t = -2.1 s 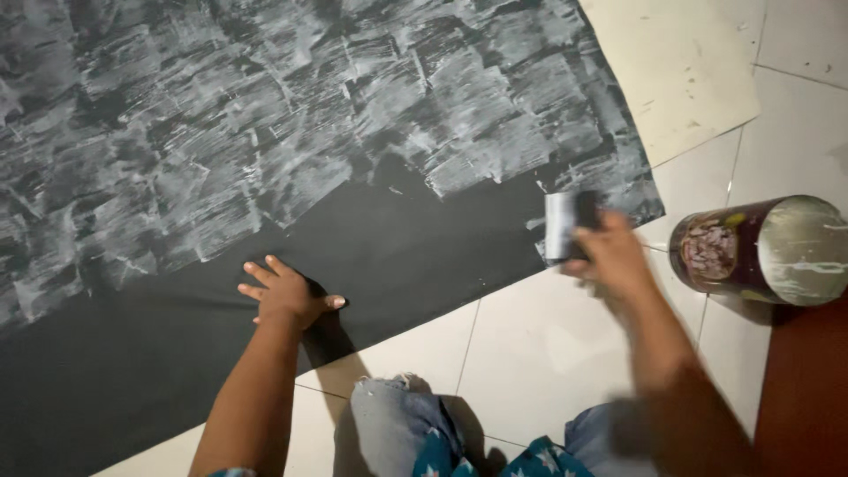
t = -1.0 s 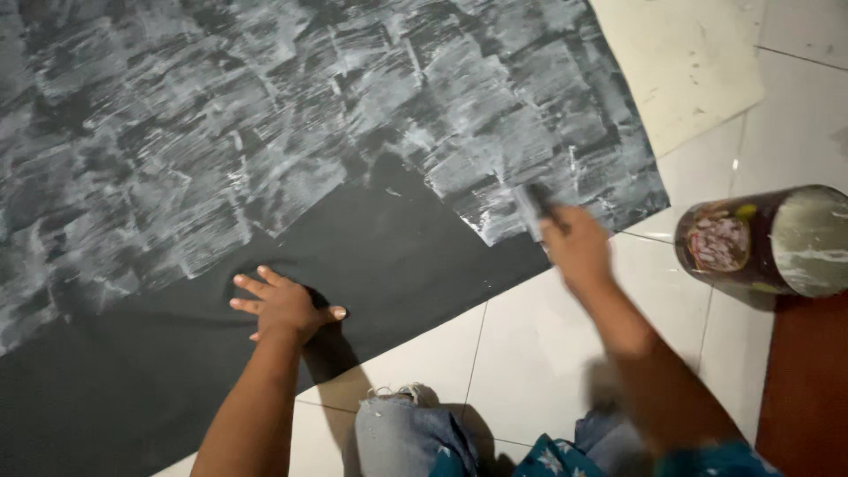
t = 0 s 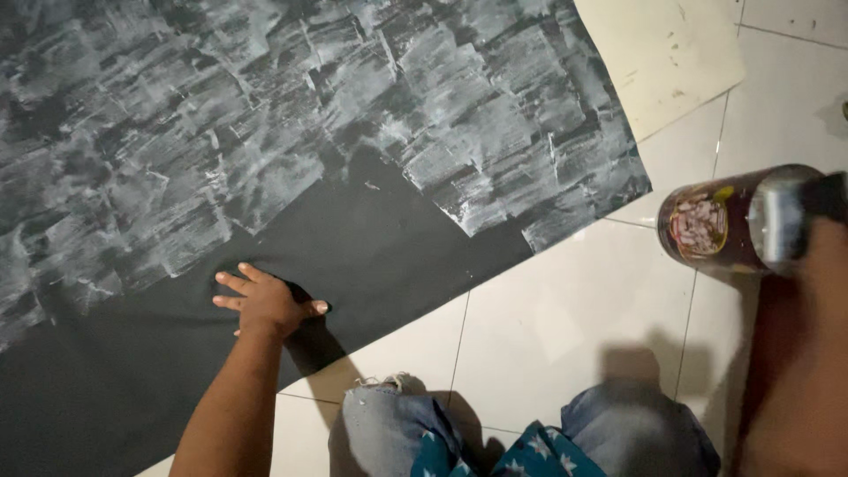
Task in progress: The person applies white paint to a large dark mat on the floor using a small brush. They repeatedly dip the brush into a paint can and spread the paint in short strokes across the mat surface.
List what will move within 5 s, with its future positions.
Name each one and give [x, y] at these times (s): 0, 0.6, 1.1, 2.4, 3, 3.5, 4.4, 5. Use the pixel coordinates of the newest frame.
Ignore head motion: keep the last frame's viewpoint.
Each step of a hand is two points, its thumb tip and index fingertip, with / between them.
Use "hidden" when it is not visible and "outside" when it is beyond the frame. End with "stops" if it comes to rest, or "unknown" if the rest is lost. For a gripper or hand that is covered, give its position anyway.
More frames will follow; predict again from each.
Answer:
small black flat paint brush (scraper): [799, 216] [437, 258] [476, 267] [543, 225] [667, 241] [526, 243] [385, 201] [305, 178]
maroon tin can of white paint: [745, 220] [745, 220] [745, 220] [745, 220] [717, 233] [549, 203] [489, 179] [489, 179]
left hand: [327, 304]/[239, 269] [322, 301]/[232, 266] [318, 306]/[231, 270] [301, 321]/[215, 288] [304, 313]/[218, 274] [165, 327]/[109, 328] [120, 338]/[61, 365] [114, 340]/[51, 366]
right hand: [792, 225]/[806, 208] [461, 267]/[467, 258] [488, 275]/[490, 262] [555, 229]/[575, 215] [683, 263]/[684, 257] [528, 248]/[525, 229] [517, 182]/[526, 165] [303, 182]/[321, 165]

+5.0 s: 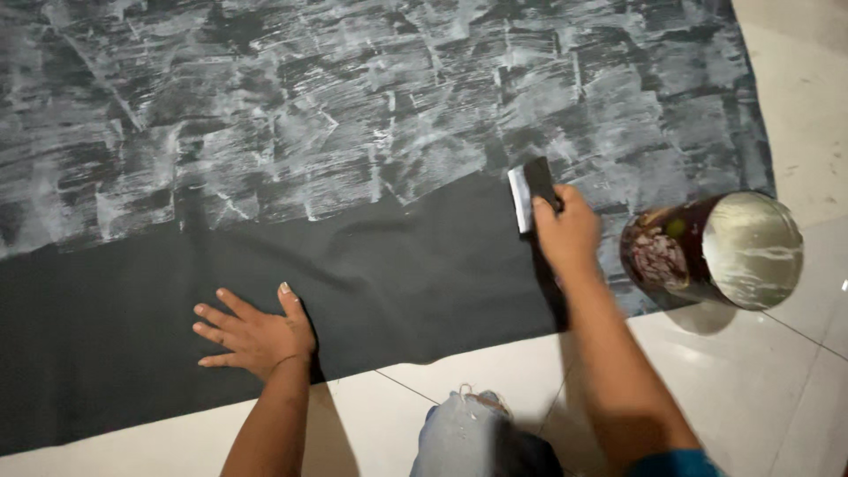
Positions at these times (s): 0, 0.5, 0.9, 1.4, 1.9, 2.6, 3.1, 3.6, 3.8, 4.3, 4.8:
small black flat paint brush (scraper): [533, 193] [568, 171] [532, 167] [539, 148] [735, 252] [586, 253] [590, 235] [570, 223] [631, 205] [733, 233] [597, 298]
right hand: [534, 198]/[550, 186] [568, 184]/[580, 178] [544, 179]/[553, 173] [547, 156]/[557, 150] [736, 273]/[760, 263] [605, 261]/[622, 247] [589, 240]/[601, 236] [588, 230]/[600, 222] [635, 221]/[652, 214] [705, 262]/[715, 246] [618, 308]/[629, 297]

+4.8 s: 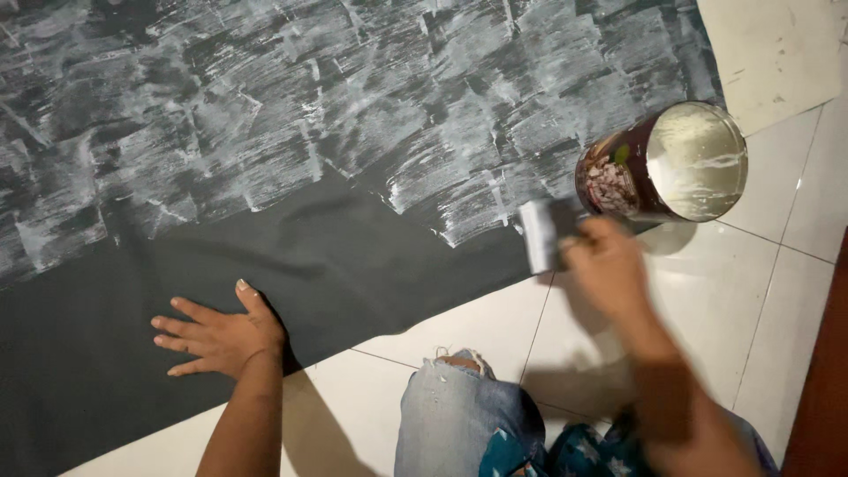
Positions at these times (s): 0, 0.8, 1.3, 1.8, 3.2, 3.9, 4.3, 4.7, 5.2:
small black flat paint brush (scraper): [550, 235] [520, 255] [690, 149] [676, 143] [403, 164] [349, 224] [347, 235] [339, 238] [335, 228]
right hand: [571, 241]/[581, 229] [538, 266]/[539, 262] [699, 166]/[716, 148] [653, 170]/[680, 156] [415, 168]/[429, 161] [362, 224]/[367, 211] [360, 233]/[367, 214] [353, 238]/[361, 214] [350, 232]/[355, 205]

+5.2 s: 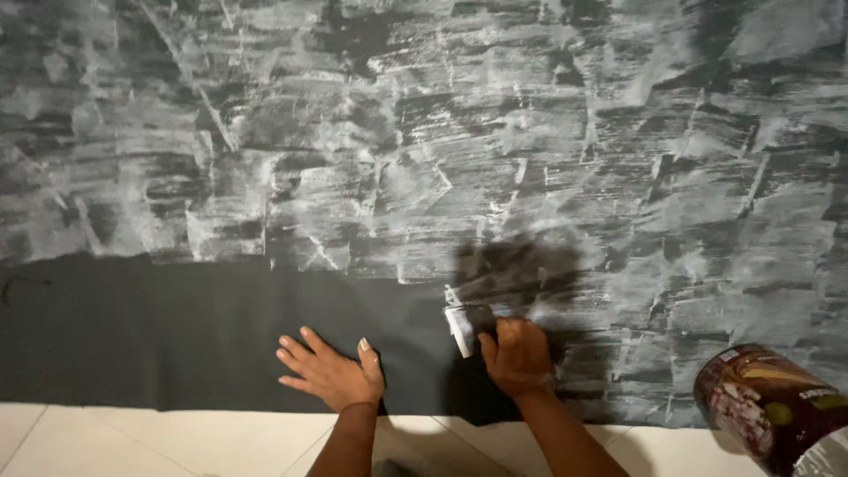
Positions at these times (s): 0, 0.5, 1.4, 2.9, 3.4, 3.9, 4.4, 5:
small black flat paint brush (scraper): [470, 327] [465, 324] [725, 434] outside [509, 373] [577, 369] outside outside
maroon tin can of white paint: [778, 415] [778, 415] [784, 419] [661, 474] stops
left hand: [364, 339]/[301, 329] [359, 337]/[296, 329] [233, 371]/[198, 403] [243, 372]/[199, 409] [245, 368]/[200, 407] [247, 365]/[202, 405] [244, 372]/[200, 410] [242, 376]/[200, 412]
right hand: [481, 335]/[499, 321] [478, 330]/[497, 318] [739, 447]/[750, 455] outside [502, 382]/[521, 373] [572, 376]/[593, 371] outside outside

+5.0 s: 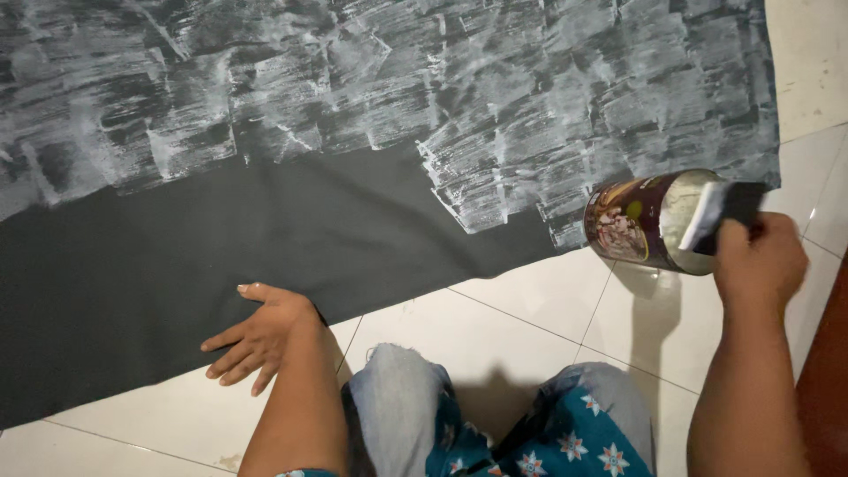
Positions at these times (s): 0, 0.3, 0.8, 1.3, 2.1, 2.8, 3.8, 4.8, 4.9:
small black flat paint brush (scraper): [722, 217] [552, 230] [576, 225] [581, 279] [596, 302] [623, 291] [584, 296] [539, 275] [547, 274]
left hand: [240, 292]/[201, 354] [240, 290]/[201, 352] [240, 289]/[202, 351] [263, 285]/[200, 337] [397, 366]/[357, 330] [418, 368]/[389, 349] [390, 364]/[366, 347] [291, 396]/[254, 384] [284, 390]/[245, 372]
right hand: [734, 225]/[746, 225] [559, 237]/[575, 224] [573, 230]/[588, 223] [586, 280]/[585, 285] [589, 320]/[580, 318] [615, 308]/[597, 306] [578, 315]/[575, 314] [537, 299]/[535, 299] [547, 294]/[540, 295]

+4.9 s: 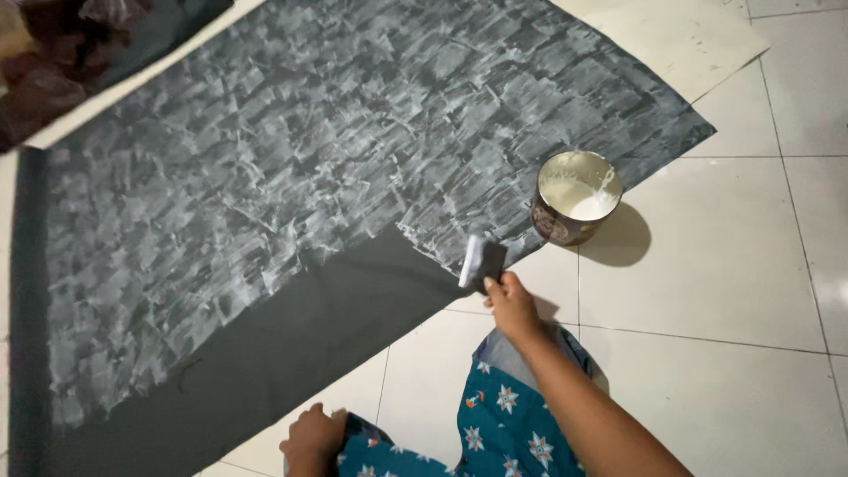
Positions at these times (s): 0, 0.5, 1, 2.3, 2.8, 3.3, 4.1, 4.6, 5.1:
small black flat paint brush (scraper): [482, 264] [574, 188] [609, 169] [350, 251] [596, 162] [594, 181] [363, 282] [386, 288] [596, 160]
left hand: [342, 411]/[321, 407] [339, 384]/[280, 375] [341, 389]/[281, 382] [337, 382]/[282, 379] [341, 387]/[282, 381] [341, 389]/[283, 381] [337, 383]/[281, 376] [340, 385]/[283, 380] [344, 391]/[284, 383]
right hand: [485, 276]/[491, 283] [587, 196]/[595, 180] [599, 187]/[616, 179] [355, 253]/[358, 246] [600, 178]/[611, 168] [591, 186]/[605, 172] [370, 289]/[373, 281] [396, 290]/[397, 283] [601, 174]/[614, 164]

